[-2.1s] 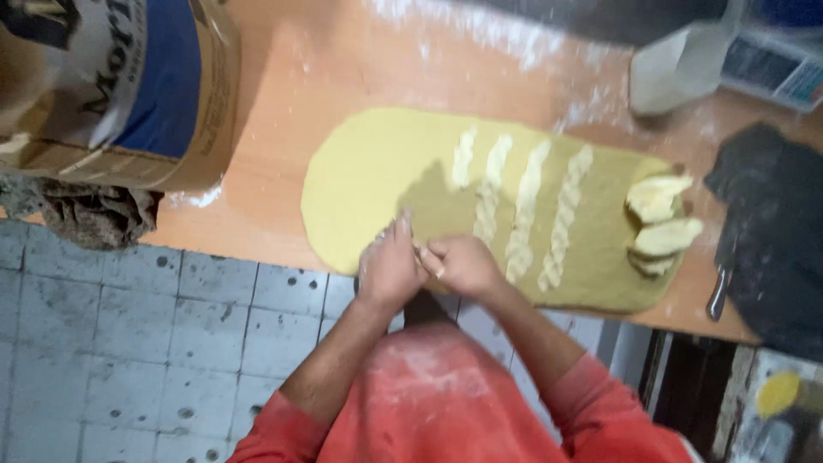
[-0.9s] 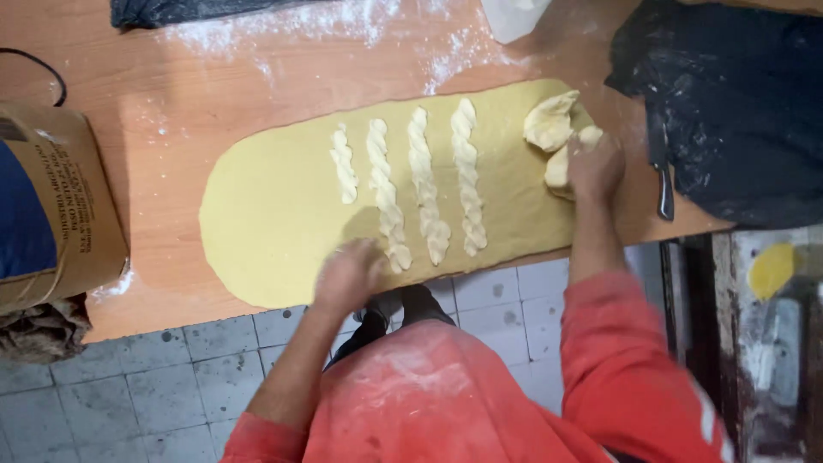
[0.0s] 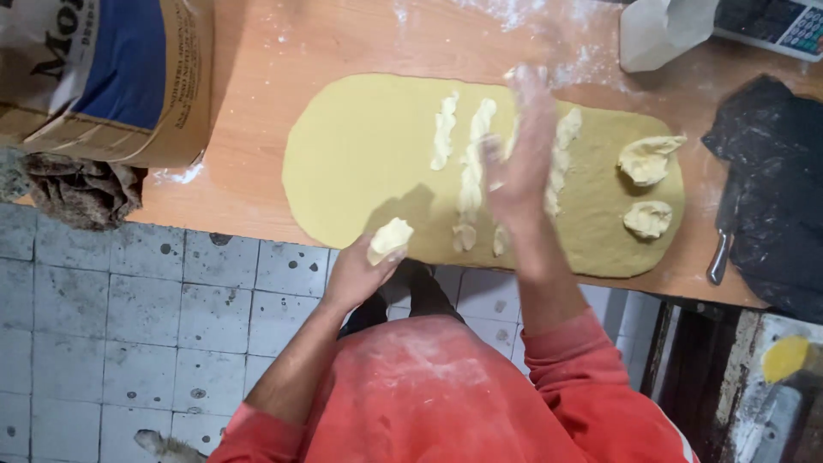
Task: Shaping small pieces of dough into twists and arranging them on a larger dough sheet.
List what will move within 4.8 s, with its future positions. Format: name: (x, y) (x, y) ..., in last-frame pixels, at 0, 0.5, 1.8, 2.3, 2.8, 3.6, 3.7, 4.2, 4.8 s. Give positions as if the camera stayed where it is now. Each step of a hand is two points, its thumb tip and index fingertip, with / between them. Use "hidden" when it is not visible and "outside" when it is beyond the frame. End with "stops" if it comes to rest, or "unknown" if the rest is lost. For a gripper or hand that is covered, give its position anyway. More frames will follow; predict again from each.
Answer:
pale yellow lump of butter: (390, 239) (380, 264) (379, 307) (336, 312) (352, 201) (338, 156) (332, 153) (314, 183) (326, 212)
left hand: (406, 252)/(390, 234) (393, 271)/(389, 255) (390, 283)/(383, 272) (352, 302)/(341, 270) (369, 215)/(355, 190) (362, 183)/(338, 161) (359, 181)/(347, 165) (342, 200)/(329, 186) (352, 218)/(348, 208)
right hand: (493, 130)/(506, 90) (392, 230)/(410, 228) (393, 263)/(400, 256) (388, 292)/(403, 251) (467, 40)/(464, 27) (392, 71)/(418, 20) (367, 153)/(378, 106) (424, 59)/(427, 60) (356, 175)/(362, 194)

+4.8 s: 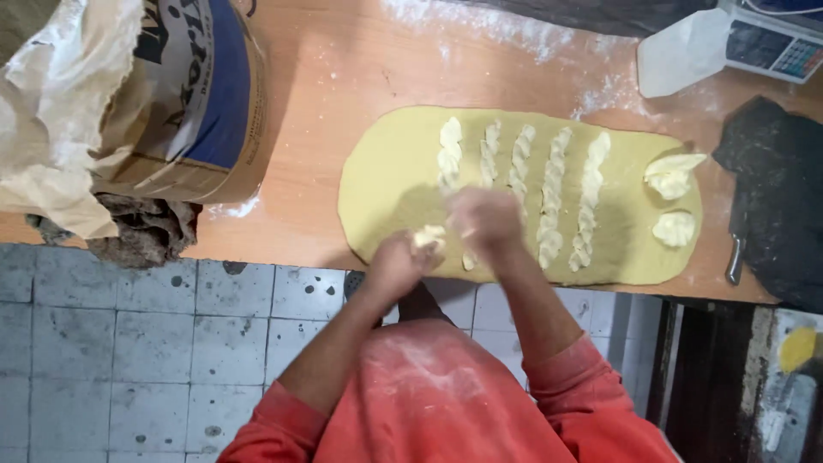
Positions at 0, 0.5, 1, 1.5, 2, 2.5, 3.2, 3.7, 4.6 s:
pale yellow lump of butter: (428, 239) (396, 260) (394, 264) (392, 267) (387, 273) (411, 296) (408, 263) (385, 202) (392, 222)
left hand: (432, 243)/(423, 233) (407, 260)/(396, 245) (418, 246)/(401, 210) (390, 250)/(383, 253) (387, 274)/(378, 264) (415, 292)/(404, 266) (418, 275)/(395, 233) (390, 216)/(367, 194) (381, 224)/(377, 213)
right hand: (458, 204)/(460, 221) (511, 143)/(507, 150) (429, 202)/(437, 209) (422, 260)/(434, 228) (460, 225)/(483, 193) (502, 233)/(483, 252) (476, 185)/(463, 210) (393, 132)/(398, 126) (391, 172)/(403, 189)

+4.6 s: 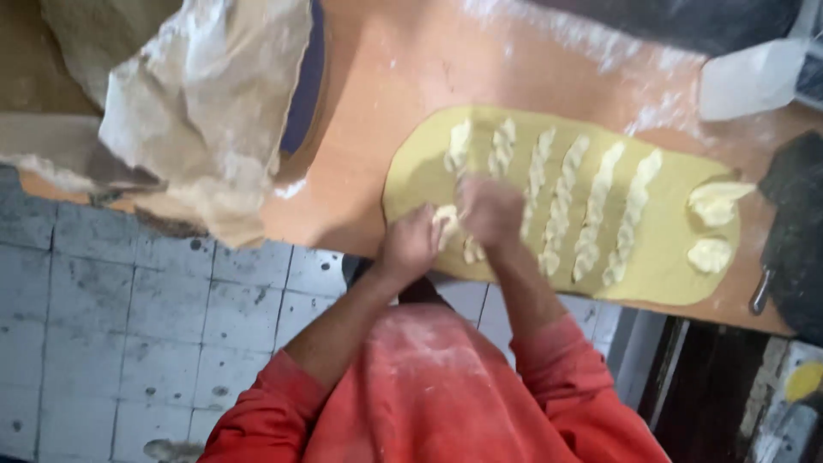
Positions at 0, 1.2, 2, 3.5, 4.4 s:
pale yellow lump of butter: (445, 224) (405, 257) hidden hidden hidden
left hand: (435, 225)/(430, 213) (408, 259)/(395, 243) (401, 281)/(386, 233) (410, 248)/(408, 245) (431, 207)/(425, 209)
right hand: (461, 179)/(467, 196) (411, 251)/(418, 257) (413, 250)/(420, 249) (415, 239)/(424, 245) (439, 172)/(445, 191)

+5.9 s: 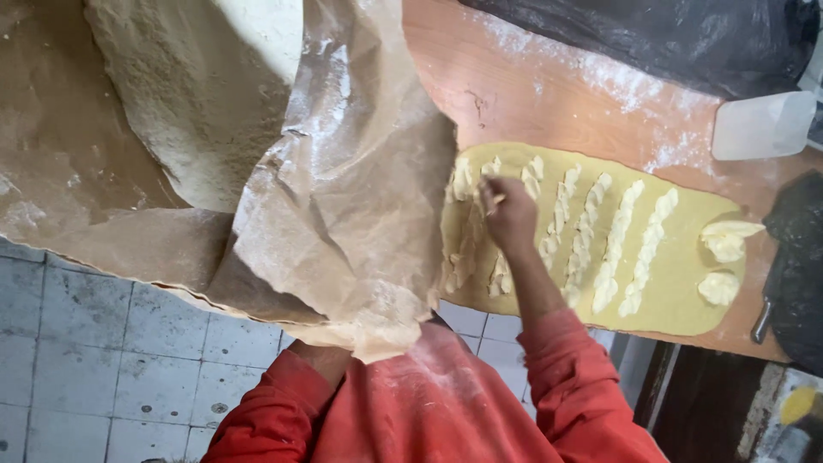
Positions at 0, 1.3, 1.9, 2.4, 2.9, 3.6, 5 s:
small round lump of butter: (719, 287) (719, 287) (725, 298) (499, 305) (408, 279) (422, 296) (455, 292)
left hand: (424, 247)/(415, 219) (467, 208)/(461, 196) (631, 323)/(629, 297) (514, 327)/(512, 312) (419, 291)/(414, 269) (427, 308)/(429, 297) (468, 307)/(460, 278)
right hand: (483, 187)/(486, 181) (746, 298)/(766, 297) (732, 299)/(757, 291) (526, 293)/(528, 304) (473, 225)/(482, 210) (495, 251)/(485, 265) (532, 267)/(527, 281)

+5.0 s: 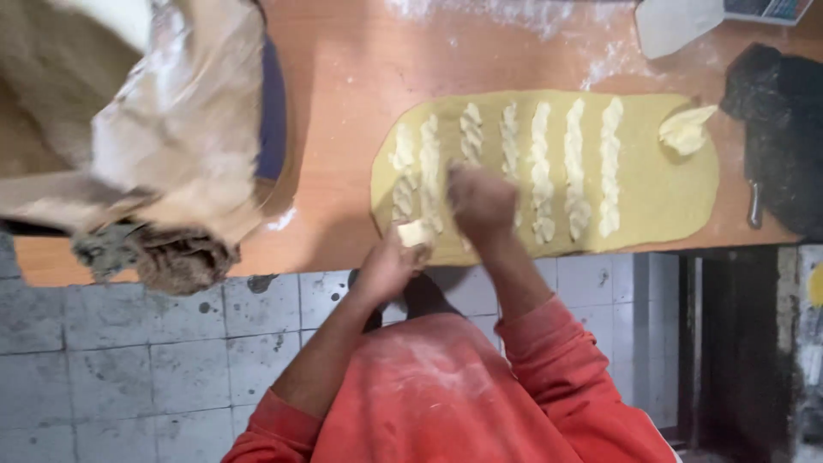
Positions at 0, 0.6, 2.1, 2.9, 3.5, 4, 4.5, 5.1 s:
small round lump of butter: (414, 234) hidden (422, 236) (401, 255) (403, 263) (443, 241) (485, 218) (491, 215)
left hand: (422, 239)/(410, 216) (447, 206)/(425, 173) (441, 242)/(433, 244) (407, 254)/(398, 247) (409, 264)/(407, 260) (479, 256)/(481, 255) (505, 215)/(488, 215) (507, 208)/(494, 222)
right hand: (455, 171)/(457, 188) (451, 197)/(444, 165) (494, 153)/(487, 157) (483, 177)/(496, 165) (508, 197)/(512, 191) (497, 225)/(502, 226) (501, 133)/(502, 123) (516, 162)/(523, 128)

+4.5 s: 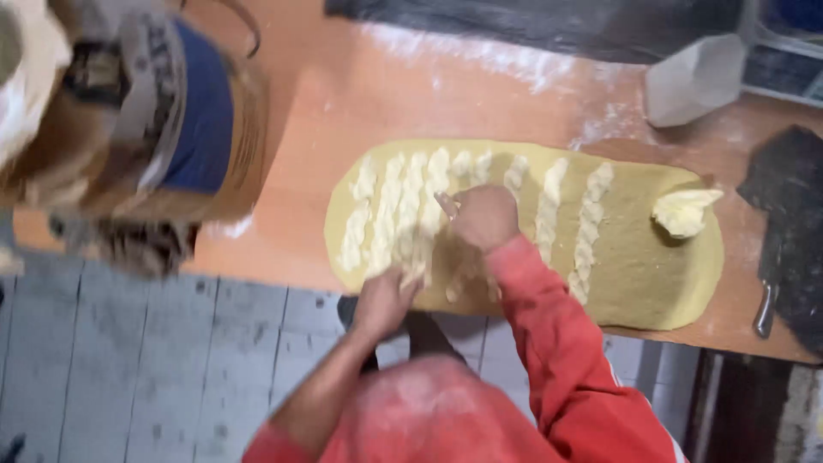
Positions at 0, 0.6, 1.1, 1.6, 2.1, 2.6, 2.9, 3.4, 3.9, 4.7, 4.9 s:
left hand: (424, 278)/(411, 275) (425, 272)/(418, 282) (433, 314)/(409, 310) (417, 290)/(396, 272) (388, 334)/(378, 307) (404, 327)/(395, 300) (432, 296)/(419, 255) (484, 279)/(469, 243) outside (525, 357)/(531, 334) (607, 310)/(603, 283)
right hand: (437, 193)/(447, 182) (446, 225)/(459, 192) (477, 183)/(496, 151) (416, 289)/(423, 288) (419, 270)/(432, 242) (491, 228)/(493, 204) (456, 256)/(463, 224) (532, 217)/(562, 191) (626, 172)/(637, 161) (725, 205)/(756, 192) (699, 207)/(704, 199)

